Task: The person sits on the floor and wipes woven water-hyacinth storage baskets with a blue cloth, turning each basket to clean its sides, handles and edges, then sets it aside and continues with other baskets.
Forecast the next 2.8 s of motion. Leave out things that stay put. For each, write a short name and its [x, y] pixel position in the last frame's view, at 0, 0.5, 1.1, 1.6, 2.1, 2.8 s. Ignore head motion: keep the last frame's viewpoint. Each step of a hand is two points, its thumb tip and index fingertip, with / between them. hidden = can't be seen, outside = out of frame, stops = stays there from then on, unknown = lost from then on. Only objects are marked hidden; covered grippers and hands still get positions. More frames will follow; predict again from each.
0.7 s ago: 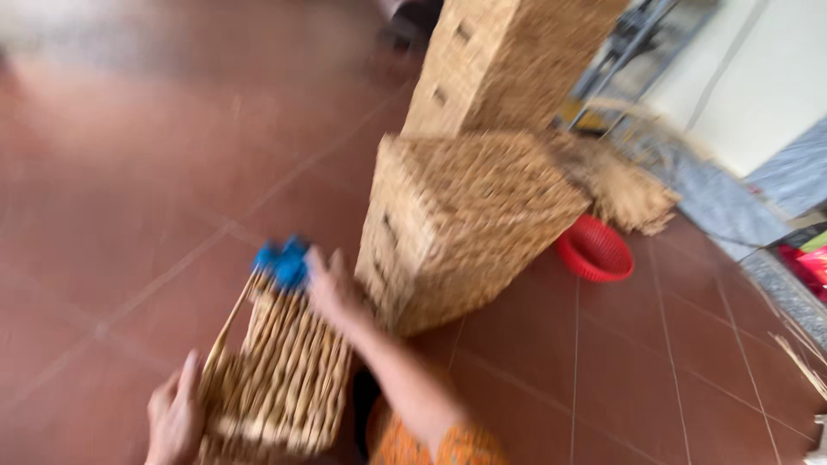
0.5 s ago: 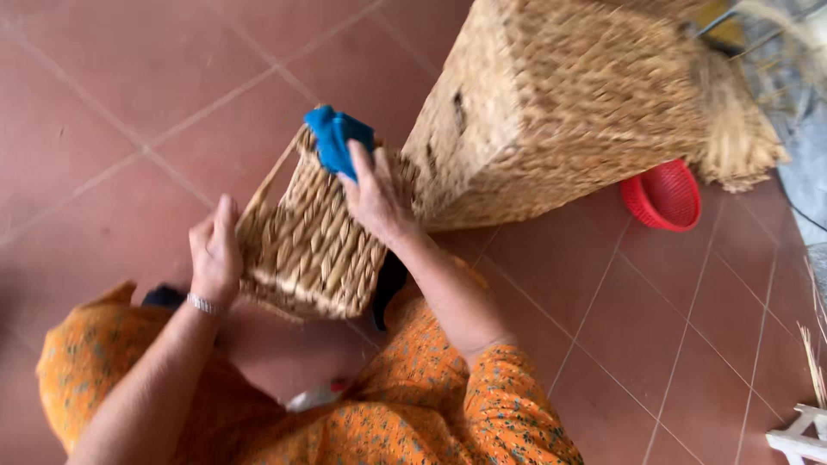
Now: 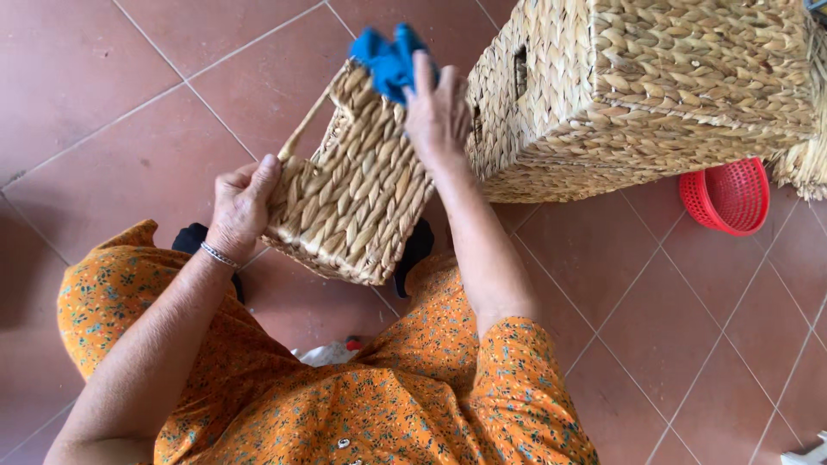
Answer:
small woven basket: [351, 187] [352, 154] [348, 154] [355, 184] [341, 177] [304, 161]
blue cloth: [390, 59] [285, 196] [281, 186] [371, 56] [314, 160] [253, 197]
left hand: [271, 164]/[288, 176] [247, 146]/[266, 159] [213, 140]/[272, 162] [258, 158]/[300, 177] [245, 167]/[270, 180] [220, 158]/[233, 164]
right hand: [400, 92]/[408, 62] [331, 214]/[305, 188] [329, 209]/[309, 182] [379, 85]/[389, 44] [347, 175]/[336, 138] [278, 220]/[274, 201]

